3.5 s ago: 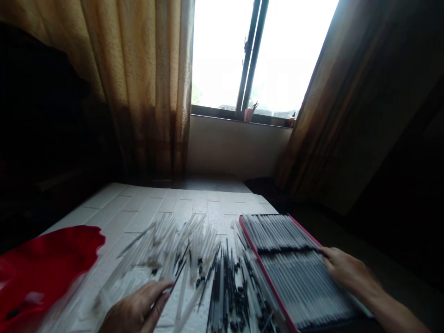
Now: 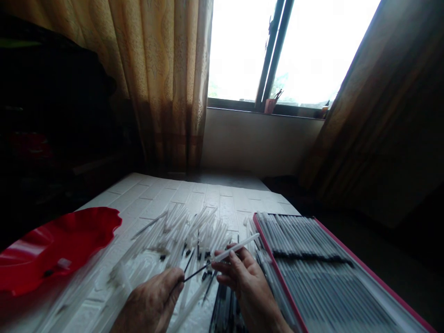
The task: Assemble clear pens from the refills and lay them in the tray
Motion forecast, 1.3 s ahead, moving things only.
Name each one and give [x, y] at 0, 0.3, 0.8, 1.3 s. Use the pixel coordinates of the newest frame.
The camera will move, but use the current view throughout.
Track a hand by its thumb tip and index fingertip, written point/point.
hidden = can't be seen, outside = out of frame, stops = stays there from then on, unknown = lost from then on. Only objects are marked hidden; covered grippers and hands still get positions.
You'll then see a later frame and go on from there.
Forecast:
clear pen barrel: [234, 249] [228, 253] [212, 267] [199, 290]
left hand: [180, 284]/[186, 287] [181, 290]/[193, 275] [159, 264]/[185, 243] [188, 311]/[201, 289]
right hand: [228, 248]/[226, 248] [215, 259]/[215, 259] [204, 272]/[204, 272] [197, 295]/[185, 289]

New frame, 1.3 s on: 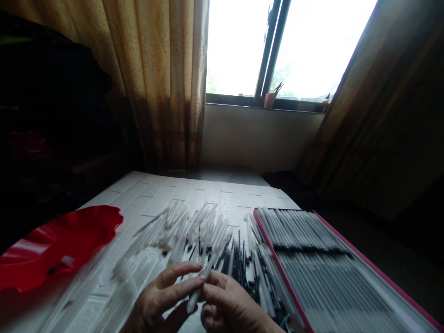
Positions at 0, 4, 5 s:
clear pen barrel: [201, 283] [203, 312] [202, 306]
right hand: [199, 288]/[187, 283] [202, 303]/[217, 327] [205, 294]/[222, 309]

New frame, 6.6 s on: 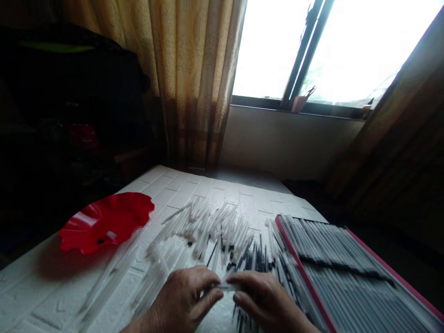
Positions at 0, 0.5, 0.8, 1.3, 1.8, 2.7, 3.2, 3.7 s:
clear pen barrel: [227, 287] [229, 266] [234, 262] [232, 265] [235, 259] [220, 287] [220, 286] [232, 267]
small pen tip: hidden hidden hidden [166, 246] [201, 247] [202, 281] [203, 280] [207, 264]
left hand: [220, 291]/[222, 292] [154, 257]/[160, 262] [156, 249]/[168, 246] [162, 253]/[169, 255] [204, 245]/[199, 241] [211, 283]/[209, 289] [210, 282]/[209, 293] [209, 268]/[209, 266]
right hand: [235, 289]/[228, 284] [249, 268]/[243, 270] [254, 265]/[248, 263] [248, 271]/[238, 264] [248, 267]/[241, 263] [236, 293]/[234, 303] [234, 293]/[228, 297] [247, 274]/[246, 268]

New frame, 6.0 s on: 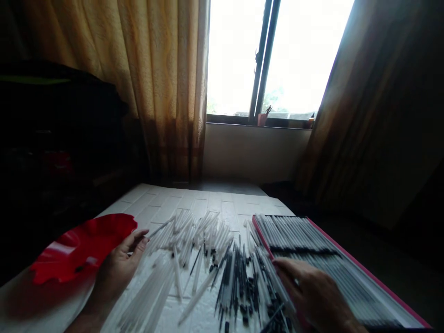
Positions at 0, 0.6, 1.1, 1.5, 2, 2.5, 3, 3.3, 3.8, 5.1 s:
clear pen barrel: [177, 275] [176, 267] [230, 231] [244, 234] [244, 235] [238, 244] [227, 265] [221, 269] [220, 268] [226, 262]
black pen refill: [196, 260] [196, 260] [196, 260] [196, 260] [208, 263] [220, 267] [189, 235] [187, 236] [195, 237] [215, 234]
right hand: [280, 268]/[272, 265] [179, 289]/[180, 277] [234, 250]/[232, 253] [252, 253]/[245, 243] [253, 256]/[245, 251] [246, 263]/[240, 261] [241, 285]/[237, 287] [240, 291]/[233, 291] [239, 291]/[231, 290] [236, 283]/[231, 286]

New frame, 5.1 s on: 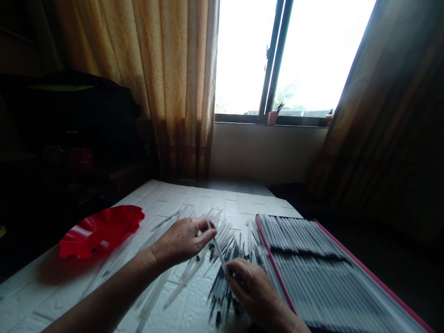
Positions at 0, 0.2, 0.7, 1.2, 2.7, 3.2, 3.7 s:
clear pen barrel: [221, 256] [223, 254] [223, 256] [220, 260] [209, 264] [211, 257] [213, 258]
small pen tip: hidden hidden [199, 258] [197, 245] [193, 250] [194, 249] [196, 253]
left hand: [216, 233]/[216, 236] [207, 237]/[208, 237] [201, 260]/[199, 258] [199, 246]/[196, 247] [195, 254]/[201, 250] [194, 251]/[195, 248] [197, 252]/[197, 254]
right hand: [229, 276]/[224, 279] [230, 274]/[224, 275] [230, 274]/[225, 274] [230, 280]/[223, 278] [225, 281]/[213, 275] [228, 264]/[223, 264] [228, 259]/[230, 275]

